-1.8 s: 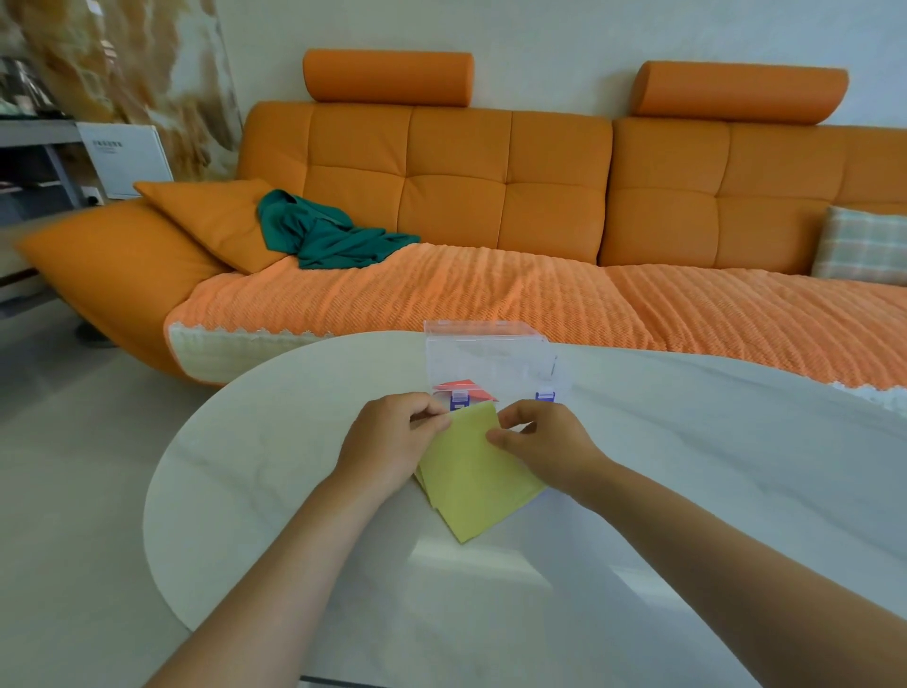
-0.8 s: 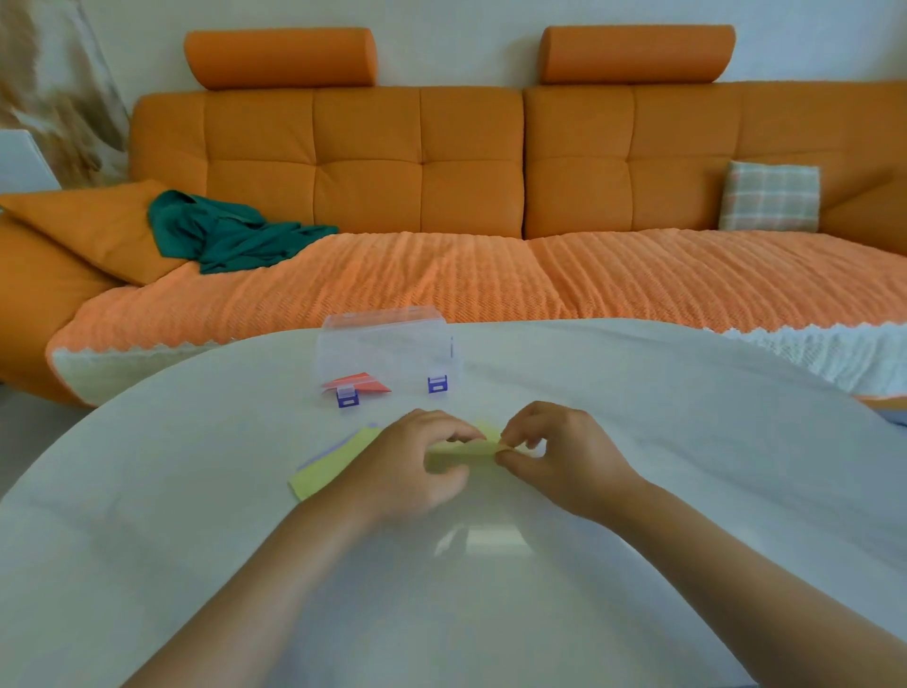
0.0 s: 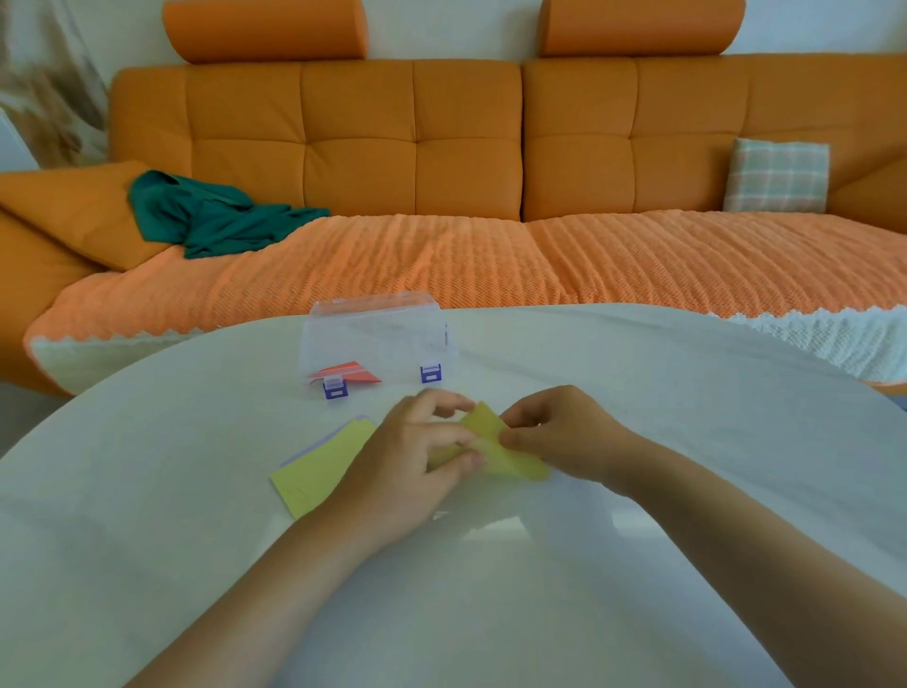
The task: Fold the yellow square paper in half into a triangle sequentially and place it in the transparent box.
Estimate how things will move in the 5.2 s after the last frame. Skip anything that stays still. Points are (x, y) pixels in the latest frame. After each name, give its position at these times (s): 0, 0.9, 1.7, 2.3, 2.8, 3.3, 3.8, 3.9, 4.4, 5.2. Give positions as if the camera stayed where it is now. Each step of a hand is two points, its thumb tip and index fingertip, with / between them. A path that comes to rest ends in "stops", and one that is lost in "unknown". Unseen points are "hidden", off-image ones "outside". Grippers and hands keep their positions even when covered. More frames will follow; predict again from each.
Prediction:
yellow square paper: (492, 445) (502, 428) (483, 424) (481, 430) (483, 434) (491, 447) stops
left hand: (480, 456)/(481, 457) (422, 461)/(497, 431) (474, 415)/(462, 379) (476, 417)/(486, 391) (469, 417)/(477, 388) (477, 423)/(496, 399) (482, 424)/(487, 391) (479, 424)/(486, 391) (478, 418)/(491, 397) (482, 417)/(495, 404)
right hand: (503, 434)/(494, 439) (522, 415)/(516, 417) (491, 418)/(487, 426) (491, 408)/(482, 418) (497, 406)/(474, 412) (497, 413)/(481, 409) (501, 410)/(493, 430) (500, 409)/(492, 431) (500, 407)/(484, 421) (499, 406)/(480, 425)

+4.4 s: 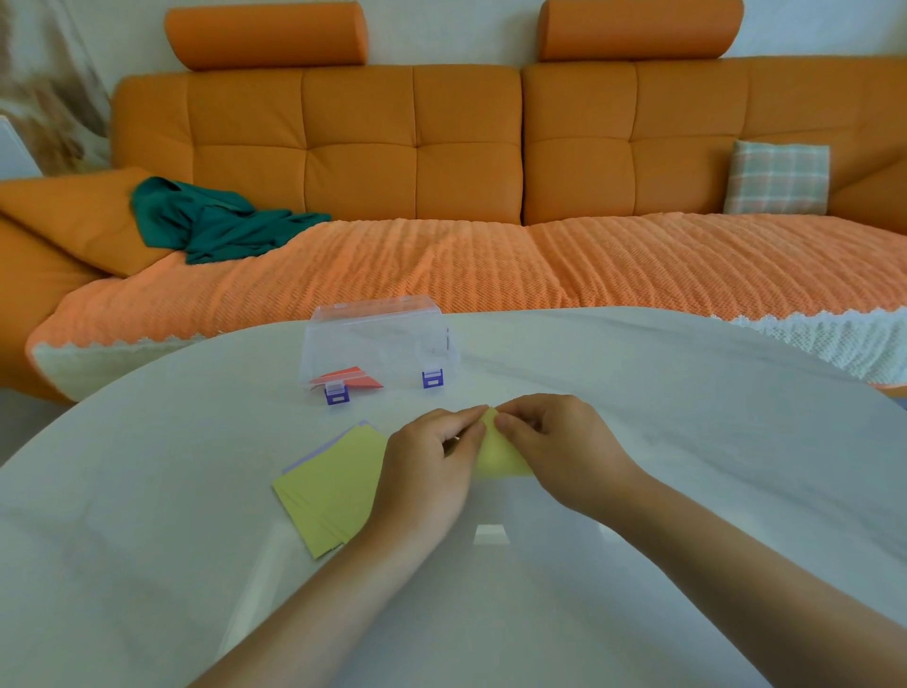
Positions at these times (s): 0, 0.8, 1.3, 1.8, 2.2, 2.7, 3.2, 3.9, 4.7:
yellow square paper: (495, 450) (494, 453) (503, 474) (502, 492) (511, 500) (504, 501) (503, 502) (507, 512) (500, 506)
left hand: (480, 423)/(493, 402) (484, 423)/(497, 409) (486, 449)/(506, 434) (493, 498)/(518, 487) (498, 527)/(510, 514) (507, 563)/(508, 525) (508, 564)/(525, 522) (411, 567)/(430, 535) (513, 578)/(509, 512)
right hand: (502, 413)/(486, 427) (501, 411)/(482, 431) (499, 438)/(499, 454) (501, 455)/(505, 455) (510, 466)/(503, 481) (509, 472)/(497, 473) (546, 541)/(511, 519) (554, 544)/(545, 536) (541, 540)/(515, 509)

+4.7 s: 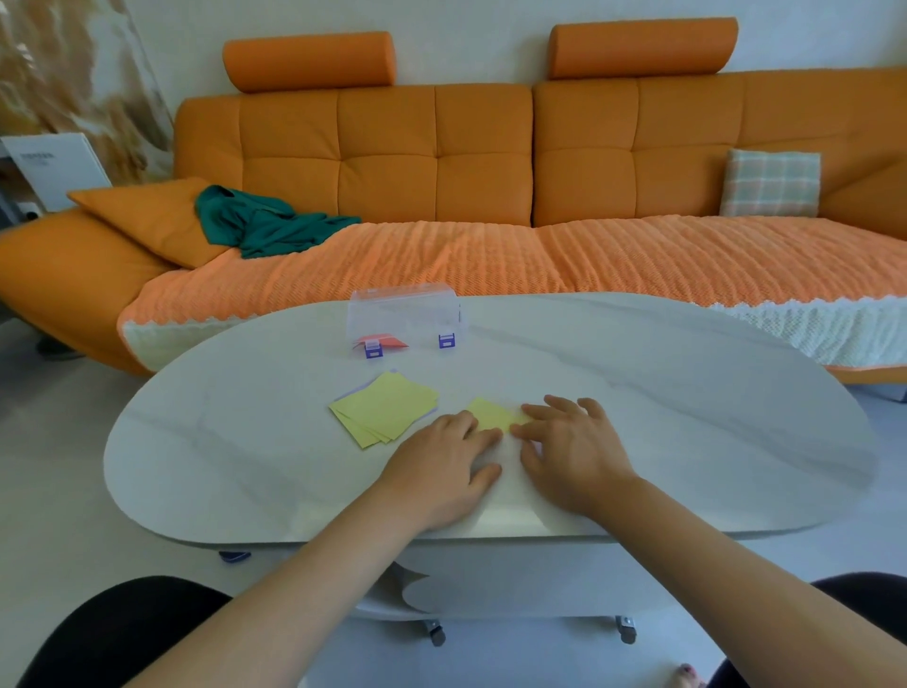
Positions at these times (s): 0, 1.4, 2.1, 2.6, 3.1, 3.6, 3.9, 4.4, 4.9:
yellow square paper: (492, 417) (481, 407) (466, 392) (479, 380) (478, 417) (465, 371) (471, 369) (483, 377) (497, 383)
left hand: (498, 459)/(498, 423) (477, 384)/(475, 393) (454, 376)/(456, 383) (433, 375)/(437, 385) (477, 392)/(484, 393) (451, 365)/(463, 371) (474, 373)/(481, 367) (471, 364)/(480, 368) (471, 374)/(480, 360)
right hand: (520, 439)/(505, 425) (491, 384)/(483, 388) (483, 371)/(479, 374) (502, 352)/(499, 364) (486, 381)/(480, 358) (487, 404)/(475, 381) (480, 369)/(481, 372) (492, 367)/(495, 361) (500, 369)/(499, 379)

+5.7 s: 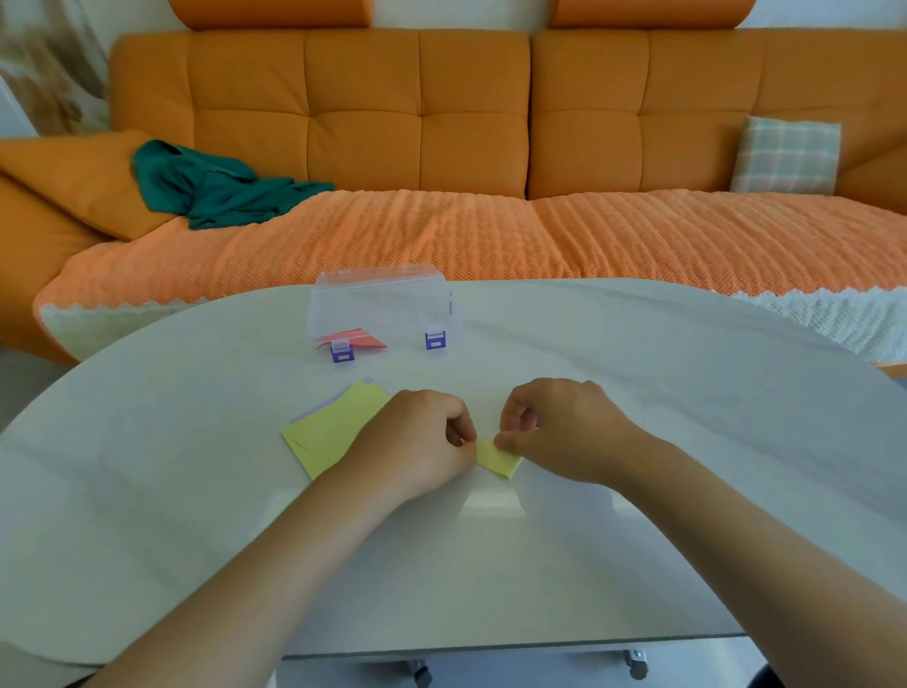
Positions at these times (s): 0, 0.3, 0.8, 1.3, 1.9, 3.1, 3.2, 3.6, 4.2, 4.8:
yellow square paper: (499, 457) (509, 459) (517, 446) (521, 447) (514, 450) (519, 444) (514, 444) (487, 447) (463, 429) (456, 451)
left hand: (467, 443)/(474, 448) (464, 452)/(504, 461) (488, 469)/(527, 451) (494, 480)/(528, 454) (493, 495)/(525, 464) (505, 449)/(512, 445) (495, 433)/(505, 441) (479, 411)/(486, 425) (452, 403)/(447, 419) (465, 415)/(467, 427)
right hand: (496, 435)/(508, 436) (500, 435)/(503, 436) (513, 444)/(512, 425) (544, 410)/(528, 416) (519, 440)/(519, 411) (527, 448)/(514, 441) (517, 449)/(512, 442) (502, 418)/(501, 426) (504, 404)/(500, 410) (475, 410)/(475, 421)

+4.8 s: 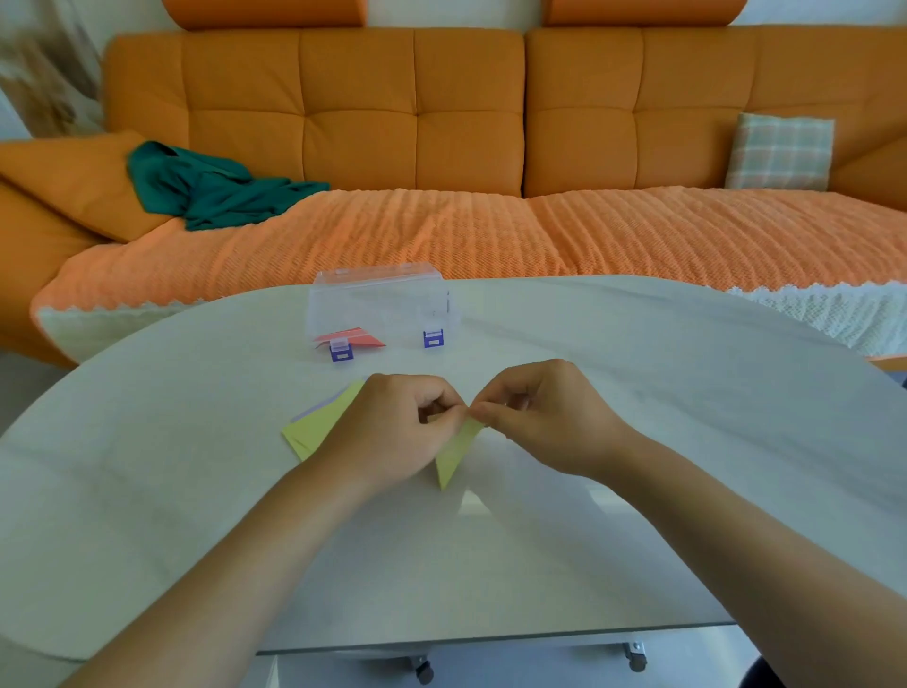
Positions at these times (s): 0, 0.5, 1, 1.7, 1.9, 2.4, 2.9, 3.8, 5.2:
yellow square paper: (455, 447) (473, 388) (475, 415) (418, 332) (364, 315) (354, 328) (344, 330) (355, 338) (355, 338)
yellow square paper: (323, 424) (323, 424) (323, 424) (323, 424) (323, 424) (323, 424) (323, 424) (323, 424) (301, 416)
left hand: (463, 411)/(465, 423) (419, 369)/(435, 370) (466, 390)/(477, 407) (374, 330)/(382, 341) (319, 311)/(327, 320) (307, 352)/(321, 315) (304, 349)/(307, 313) (308, 345)/(309, 312) (349, 429)/(329, 359)
right hand: (473, 406)/(473, 417) (505, 366)/(501, 380) (474, 385)/(475, 395) (425, 315)/(420, 322) (370, 302)/(369, 304) (356, 322)/(370, 321) (351, 322)/(379, 310) (351, 304)/(324, 323) (380, 401)/(375, 362)

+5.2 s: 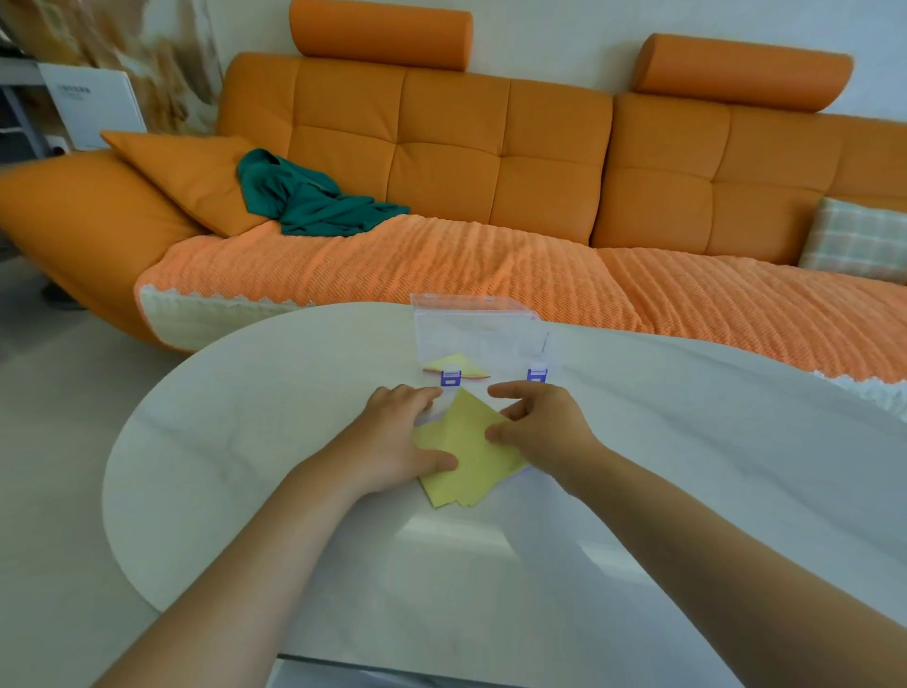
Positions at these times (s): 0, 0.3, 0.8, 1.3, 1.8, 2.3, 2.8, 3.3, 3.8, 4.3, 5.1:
yellow square paper: (469, 444) (464, 434) (530, 431) (572, 455) (591, 471) (587, 450) (580, 439) (578, 447) (577, 452) (577, 471) (588, 490)
left hand: (456, 456)/(439, 383) (453, 416)/(450, 382) (498, 410)/(502, 407) (554, 473)/(595, 450) (580, 477)/(592, 479) (592, 467)/(588, 479) (575, 422)/(577, 435) (581, 428)/(592, 425) (582, 428)/(593, 410) (585, 435)/(597, 418) (598, 487)/(608, 488)
right hand: (488, 433)/(485, 394) (485, 419)/(488, 410) (607, 484)/(548, 416) (604, 466)/(606, 472) (633, 437)/(629, 458) (611, 455)/(606, 454) (599, 427)/(604, 447) (596, 435)/(600, 449) (608, 428)/(594, 448) (604, 435)/(586, 459) (601, 455)/(600, 473)

